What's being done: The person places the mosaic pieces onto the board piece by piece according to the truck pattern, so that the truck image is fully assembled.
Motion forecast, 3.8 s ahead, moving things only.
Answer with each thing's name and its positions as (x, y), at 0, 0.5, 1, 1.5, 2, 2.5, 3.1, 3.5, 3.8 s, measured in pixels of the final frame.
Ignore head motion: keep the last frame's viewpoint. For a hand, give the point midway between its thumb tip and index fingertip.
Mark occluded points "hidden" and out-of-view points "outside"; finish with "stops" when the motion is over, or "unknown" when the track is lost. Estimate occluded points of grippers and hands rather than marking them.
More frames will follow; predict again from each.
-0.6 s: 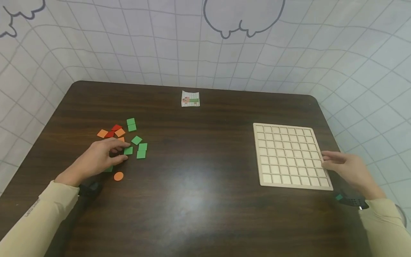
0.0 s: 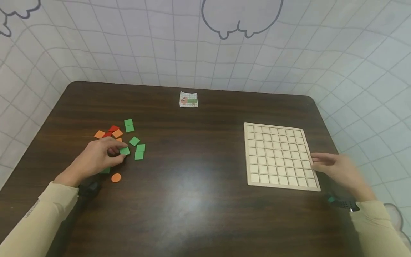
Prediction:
wooden grid board: (279, 155) (266, 155) (259, 155) (249, 153) (234, 152) (225, 152) (214, 152) (208, 153) (205, 152)
green square tile: (125, 151) (126, 146) (131, 145) (136, 145) (145, 139) (164, 134) (182, 129) (199, 130) (210, 133)
left hand: (129, 151) (129, 147) (135, 146) (140, 146) (147, 140) (166, 135) (183, 130) (200, 132) (210, 135)
right hand: (304, 159) (293, 157) (286, 159) (278, 158) (264, 156) (255, 156) (244, 155) (239, 155) (237, 156)

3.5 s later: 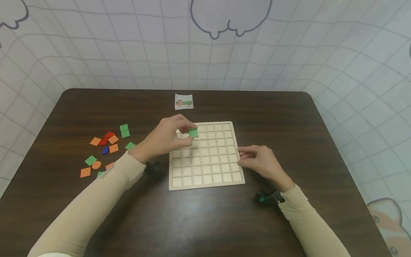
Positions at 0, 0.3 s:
green square tile: (193, 133) (205, 135)
left hand: (194, 134) (205, 137)

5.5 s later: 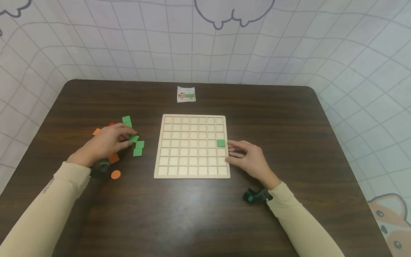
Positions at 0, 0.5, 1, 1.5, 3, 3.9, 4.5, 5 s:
green square tile: (134, 138) (134, 138) (132, 133) (136, 133) (195, 138) (217, 148) (222, 150) (222, 151)
left hand: (137, 139) (138, 139) (135, 134) (140, 135) (196, 139) (218, 148) (222, 150) (224, 151)

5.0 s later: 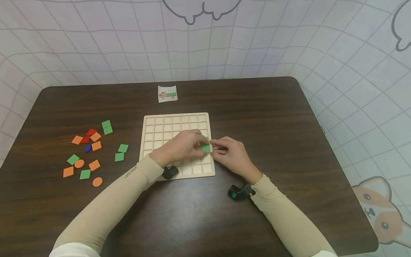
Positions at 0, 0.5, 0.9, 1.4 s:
left hand: (207, 148) (206, 148) (206, 149) (188, 145)

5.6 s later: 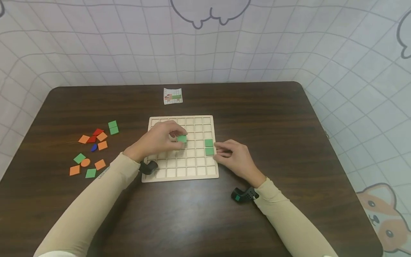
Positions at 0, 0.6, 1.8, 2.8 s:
green square tile: (182, 138) (196, 143) (200, 143) (200, 143)
left hand: (185, 140) (198, 143) stops

